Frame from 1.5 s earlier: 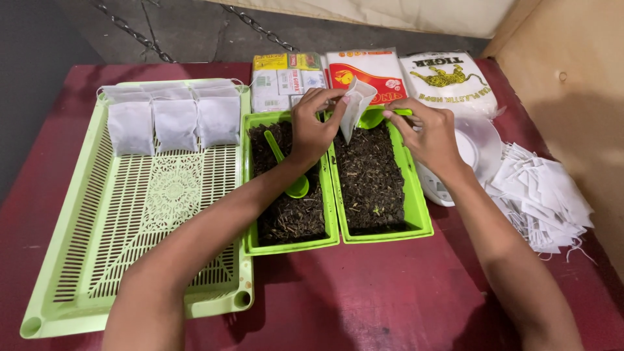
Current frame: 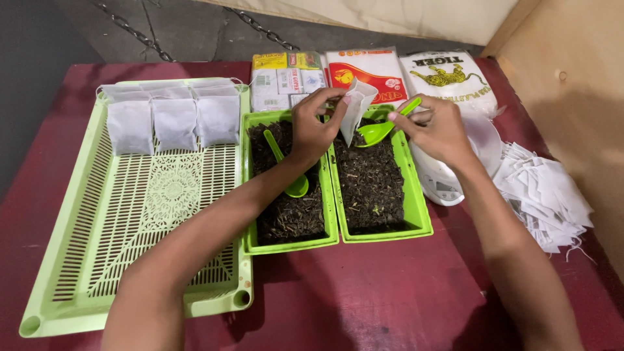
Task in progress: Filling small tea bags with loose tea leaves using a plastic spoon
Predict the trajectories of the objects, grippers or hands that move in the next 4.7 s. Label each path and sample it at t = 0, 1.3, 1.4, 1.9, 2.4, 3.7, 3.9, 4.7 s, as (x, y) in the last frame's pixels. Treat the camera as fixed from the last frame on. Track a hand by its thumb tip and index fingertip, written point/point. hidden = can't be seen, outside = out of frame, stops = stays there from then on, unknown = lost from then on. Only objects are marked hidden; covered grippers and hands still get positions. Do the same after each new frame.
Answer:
green plastic spoon: (387, 126) (420, 89) (416, 90) (417, 88) (398, 112) (407, 115) (421, 105) (423, 87)
white drawstring tea bag: (356, 108) (368, 121) (367, 120) (367, 118) (358, 105) (359, 114) (361, 115) (367, 126)
left hand: (346, 99)/(348, 91) (363, 112)/(360, 107) (363, 112)/(360, 106) (362, 112)/(359, 105) (345, 99)/(350, 91) (353, 105)/(353, 97) (355, 106)/(357, 99) (363, 115)/(362, 105)
right hand: (395, 121)/(393, 115) (425, 87)/(441, 84) (420, 92)/(437, 85) (417, 94)/(430, 90) (406, 111)/(409, 108) (420, 103)/(419, 100) (438, 89)/(436, 85) (434, 80)/(443, 82)

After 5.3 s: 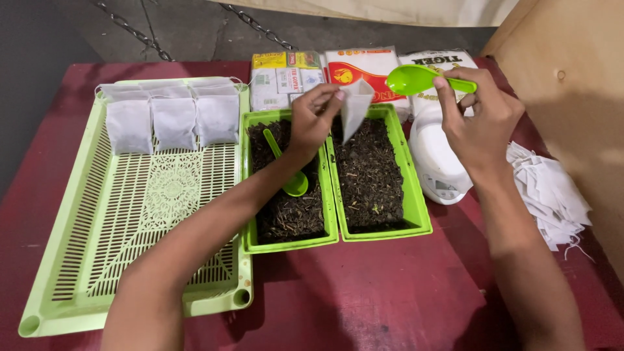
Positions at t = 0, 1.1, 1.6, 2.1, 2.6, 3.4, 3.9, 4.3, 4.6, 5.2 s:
green plastic spoon: (430, 81) (392, 124) (437, 93) (417, 90) (396, 110) (399, 117) (440, 85) (430, 84) (386, 150) (380, 160)
white drawstring tea bag: (354, 107) (354, 110) (362, 116) (368, 125) (356, 109) (357, 108) (369, 117) (362, 116) (355, 112) (389, 94)
left hand: (342, 97)/(345, 90) (350, 97)/(348, 89) (355, 107)/(354, 97) (360, 112)/(360, 102) (350, 93)/(344, 87) (352, 94)/(347, 87) (360, 112)/(359, 103) (351, 105)/(352, 95) (352, 99)/(361, 88) (375, 108)/(368, 92)
right hand: (440, 75)/(449, 76) (404, 114)/(400, 108) (452, 78)/(454, 77) (430, 85)/(435, 83) (408, 108)/(407, 103) (409, 106)/(407, 99) (458, 68)/(460, 70) (446, 77)/(453, 72) (398, 131)/(390, 110) (394, 119)/(383, 100)

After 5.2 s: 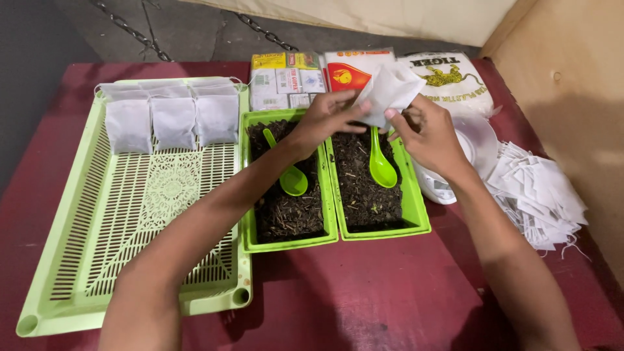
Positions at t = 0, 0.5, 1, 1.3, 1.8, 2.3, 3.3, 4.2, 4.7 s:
white drawstring tea bag: (387, 95) (389, 108) (388, 108) (389, 103) (382, 113) (386, 108) (382, 98) (426, 101) (476, 111)
left hand: (373, 108)/(366, 93) (380, 129)/(375, 104) (379, 119)/(378, 105) (378, 113)/(375, 106) (369, 115)/(368, 101) (374, 114)/(368, 105) (375, 111)/(372, 103) (405, 115)/(398, 114) (453, 120)/(447, 118)
right hand: (391, 119)/(381, 100) (389, 121)/(385, 101) (396, 115)/(391, 101) (389, 119)/(384, 105) (389, 123)/(383, 111) (390, 119)/(383, 101) (388, 115)/(385, 106) (436, 122)/(434, 106) (485, 126)/(481, 106)

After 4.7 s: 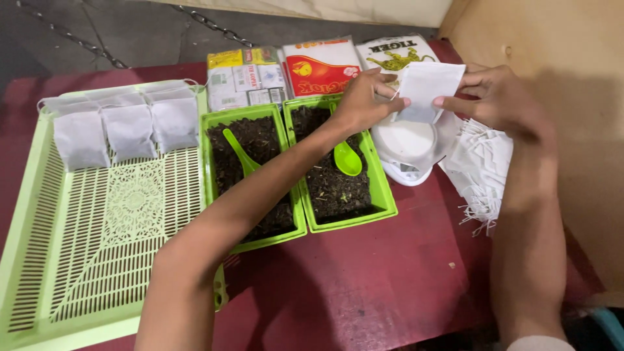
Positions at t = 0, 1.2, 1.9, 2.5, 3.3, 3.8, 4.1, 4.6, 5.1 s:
white drawstring tea bag: (428, 92) (418, 115) (410, 117) (410, 120) (411, 118) (411, 118) (411, 119) (409, 118) (425, 111)
left hand: (409, 103)/(404, 102) (394, 128)/(394, 124) (404, 125)/(410, 122) (404, 132)/(400, 125) (399, 133)/(398, 128) (401, 131)/(394, 129) (400, 130)/(394, 129) (393, 124)/(388, 127) (405, 121)/(408, 112)
right hand: (436, 106)/(431, 87) (434, 131)/(437, 129) (427, 128)/(428, 116) (425, 139)/(421, 129) (422, 136)/(422, 126) (425, 136)/(423, 127) (426, 134)/(426, 128) (431, 132)/(433, 128) (428, 127)/(434, 112)

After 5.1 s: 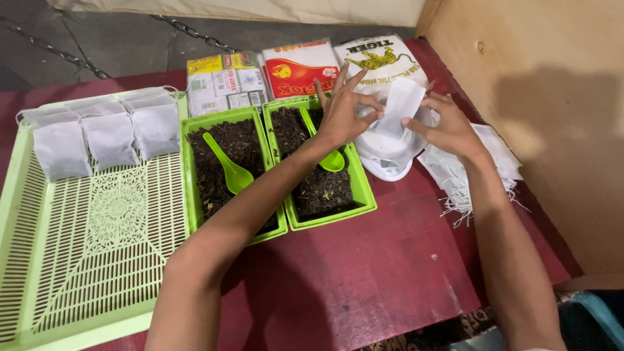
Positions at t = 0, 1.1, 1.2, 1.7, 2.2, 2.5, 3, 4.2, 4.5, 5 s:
white drawstring tea bag: (400, 107) (392, 116) (389, 117) (393, 116) (398, 117) (397, 92) (297, 69) (150, 136) (153, 136) (157, 133)
left hand: (381, 118)/(383, 109) (382, 124)/(375, 111) (382, 123)/(373, 113) (380, 127)/(375, 115) (382, 123)/(383, 118) (380, 99)/(378, 95) (289, 89)/(287, 74) (157, 159)/(125, 148) (161, 158)/(140, 149) (162, 157)/(153, 156)
right hand: (403, 123)/(409, 108) (403, 128)/(410, 118) (398, 131)/(406, 120) (398, 131)/(410, 129) (408, 129)/(403, 116) (390, 99)/(394, 95) (300, 83)/(314, 94) (168, 128)/(160, 110) (165, 125)/(156, 109) (174, 119)/(166, 105)

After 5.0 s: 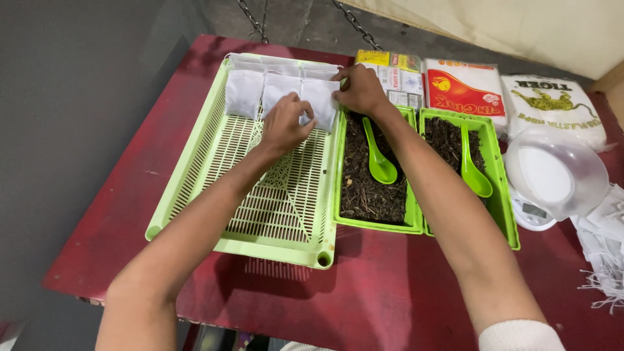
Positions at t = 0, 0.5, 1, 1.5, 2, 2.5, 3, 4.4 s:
white drawstring tea bag: hidden hidden hidden hidden hidden hidden outside (511, 142)
left hand: (313, 125)/(308, 122) (314, 130)/(313, 118) (321, 111)/(324, 107) (403, 91)/(404, 89) (565, 146)/(568, 147) outside outside (521, 146)/(505, 135)
right hand: (334, 96)/(331, 82) (337, 94)/(332, 86) (343, 101)/(342, 83) (433, 108)/(431, 98) (587, 153)/(578, 143) outside outside (539, 141)/(546, 123)

